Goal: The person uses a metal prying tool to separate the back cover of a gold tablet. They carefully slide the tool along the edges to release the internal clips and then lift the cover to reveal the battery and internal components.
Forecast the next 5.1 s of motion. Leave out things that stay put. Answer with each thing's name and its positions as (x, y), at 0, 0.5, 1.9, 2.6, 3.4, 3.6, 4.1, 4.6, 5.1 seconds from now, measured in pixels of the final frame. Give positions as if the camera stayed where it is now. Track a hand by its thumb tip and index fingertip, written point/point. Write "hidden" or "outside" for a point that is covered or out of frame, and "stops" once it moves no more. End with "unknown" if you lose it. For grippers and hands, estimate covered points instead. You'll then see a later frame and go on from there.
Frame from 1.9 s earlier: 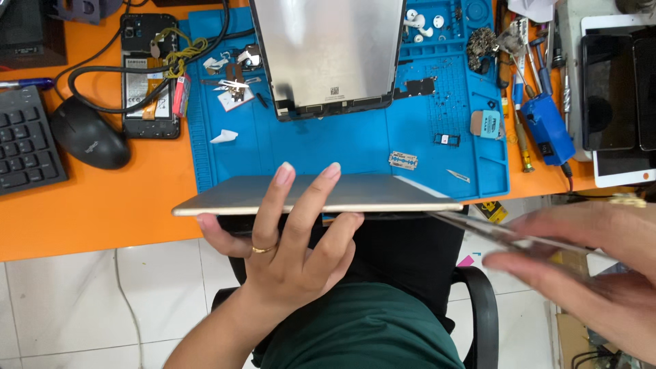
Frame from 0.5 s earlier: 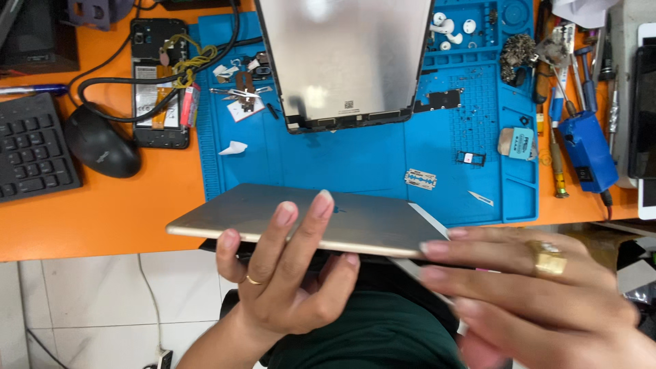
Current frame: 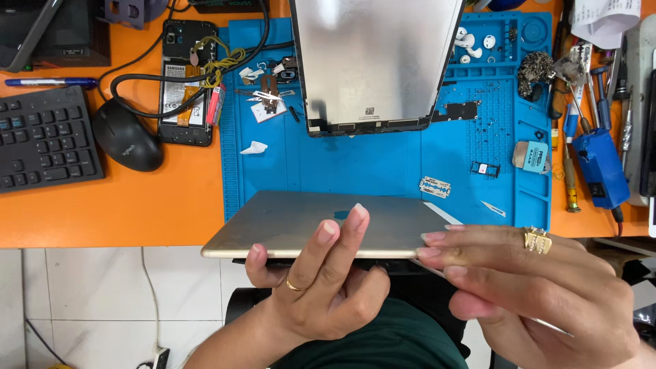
gold tablet: (330, 223) (334, 225) (318, 224) (314, 224) (309, 226) (311, 225) (328, 225) (339, 228) (336, 230)
metal prying tweezers: (482, 292) (476, 313) (475, 280) (433, 295) (459, 297) (462, 292) (490, 299) (500, 311) (519, 320)
left hand: (352, 272)/(371, 285) (345, 266)/(369, 277) (312, 297)/(335, 281) (350, 273)/(352, 261) (319, 236)/(325, 241) (318, 235)/(327, 240) (315, 226)/(328, 234) (346, 273)/(333, 242) (343, 277)/(334, 243)
right hand: (449, 308)/(443, 274) (447, 325)/(450, 281) (460, 292)/(440, 271) (426, 331)/(418, 289) (433, 309)/(417, 282) (437, 306)/(420, 279) (502, 357)/(495, 313) (490, 328)/(472, 309) (492, 326)/(474, 304)

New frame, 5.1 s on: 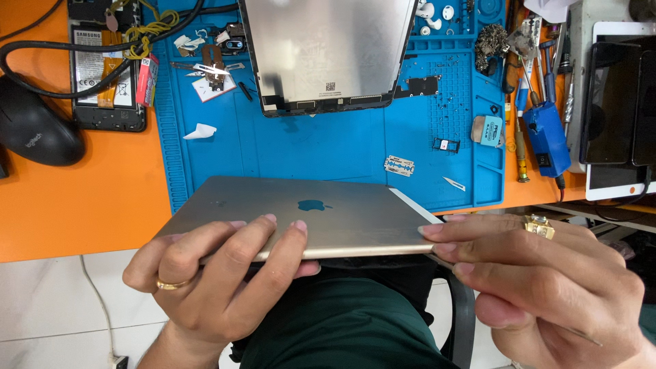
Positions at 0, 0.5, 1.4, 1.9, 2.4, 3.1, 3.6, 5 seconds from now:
gold tablet: (304, 216) (304, 211) (312, 245) (300, 245) (302, 229) (296, 249) (296, 247) (330, 254)
metal prying tweezers: (502, 294) (464, 282) (408, 314) (415, 305) (518, 261) (450, 299) (449, 300) (510, 340)
left hand: (315, 267)/(302, 230) (313, 247)/(302, 220) (338, 286)/(325, 250) (315, 296)/(318, 250) (308, 286)/(299, 286) (297, 307)/(303, 291) (286, 302)/(297, 290) (372, 307)/(353, 276)
right hand: (477, 303)/(455, 281) (479, 333)/(470, 294) (426, 361)/(408, 332) (439, 364)/(423, 313) (549, 249)/(521, 242) (503, 318)/(482, 309) (481, 342)/(471, 308) outside/(492, 340)

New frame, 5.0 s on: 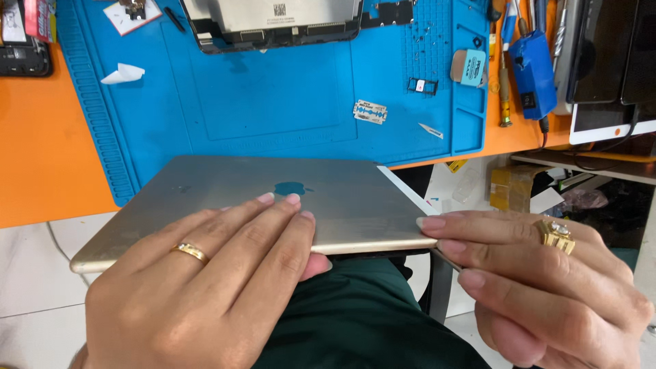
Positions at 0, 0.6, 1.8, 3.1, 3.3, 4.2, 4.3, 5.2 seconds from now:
gold tablet: (277, 203) (272, 209) (271, 207) (284, 193) (290, 194) (328, 204) (312, 200) (297, 196)
metal prying tweezers: (482, 287) (520, 311) (524, 295) (500, 237) (483, 231) (448, 216) (447, 221) (428, 223)
left hand: (329, 261)/(307, 227) (331, 259)/(303, 234) (334, 253)/(302, 230) (270, 281)/(269, 239) (291, 265)/(262, 241) (332, 267)/(350, 243) (315, 248)/(325, 263) (298, 239)/(307, 249)
right hand: (480, 321)/(463, 288) (493, 329)/(464, 286) (487, 311)/(459, 272) (507, 259)/(503, 237) (506, 232)/(484, 214) (449, 212)/(436, 204) (449, 212)/(437, 206) (462, 222)/(438, 218)

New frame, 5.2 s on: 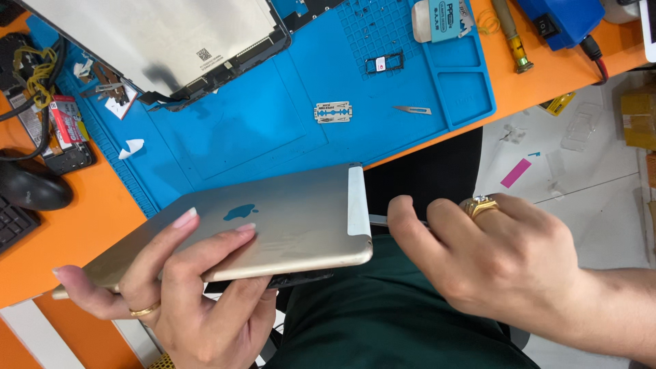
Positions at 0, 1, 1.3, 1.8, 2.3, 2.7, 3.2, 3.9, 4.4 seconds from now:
gold tablet: (238, 223) (235, 225) (227, 219) (237, 224) (229, 220) (225, 210) (229, 210) (236, 228) (233, 227)
metal prying tweezers: (395, 222) (409, 207) (408, 213) (406, 198) (404, 194) (395, 213) (382, 196) (405, 207) (405, 201)
left hand: (229, 267)/(266, 267) (249, 260)/(273, 270) (228, 263)/(263, 259) (206, 272)/(133, 256) (220, 251)/(246, 241) (223, 232)/(249, 244) (231, 235)/(255, 254) (243, 275)/(269, 281) (263, 274)/(266, 290)
right hand: (434, 215)/(411, 213) (444, 189)/(428, 200) (441, 211)/(411, 206) (434, 187)/(409, 192) (433, 180)/(414, 191) (433, 208)/(432, 211) (433, 183)/(426, 197) (433, 187)/(418, 198) (443, 183)/(419, 194)

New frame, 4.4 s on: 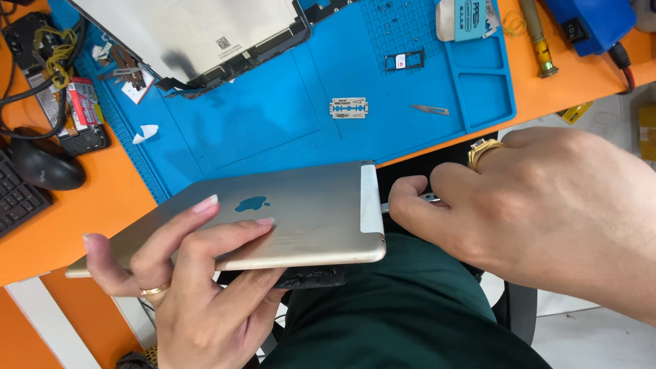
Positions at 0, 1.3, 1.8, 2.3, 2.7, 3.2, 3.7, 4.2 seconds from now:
gold tablet: (248, 216) (152, 227) (232, 236) (221, 249) (216, 246) (216, 244) (222, 237) (225, 237)
metal prying tweezers: (425, 200) hidden hidden outside stops
left hand: (275, 266)/(278, 281) (169, 234)/(170, 212) (175, 233)/(197, 251) (193, 242)/(195, 266) (197, 241)/(190, 274) (163, 250)/(191, 259) (172, 240)/(192, 253) (167, 246)/(194, 260)
right hand: (465, 184)/(440, 194) (357, 262)/(364, 235) (298, 257)/(301, 253) (274, 296)/(296, 278) (269, 285)/(284, 284) (262, 269)/(295, 271) (276, 265)/(298, 266) (282, 258)/(291, 254)

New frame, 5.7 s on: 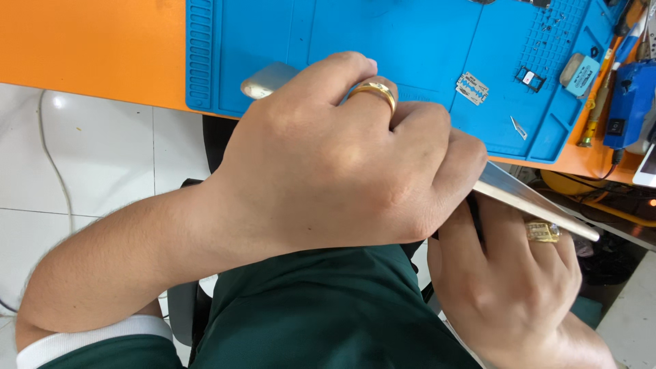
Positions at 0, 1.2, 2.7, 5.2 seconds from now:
gold tablet: (425, 156) (430, 158) (445, 147) (382, 180)
left hand: (436, 114)/(409, 159) (432, 110)/(401, 169) (408, 104)/(404, 169) (272, 203)/(311, 143)
right hand: (455, 207)/(443, 215) (438, 213)/(434, 227) (460, 223)/(453, 193) (449, 243)/(453, 227)

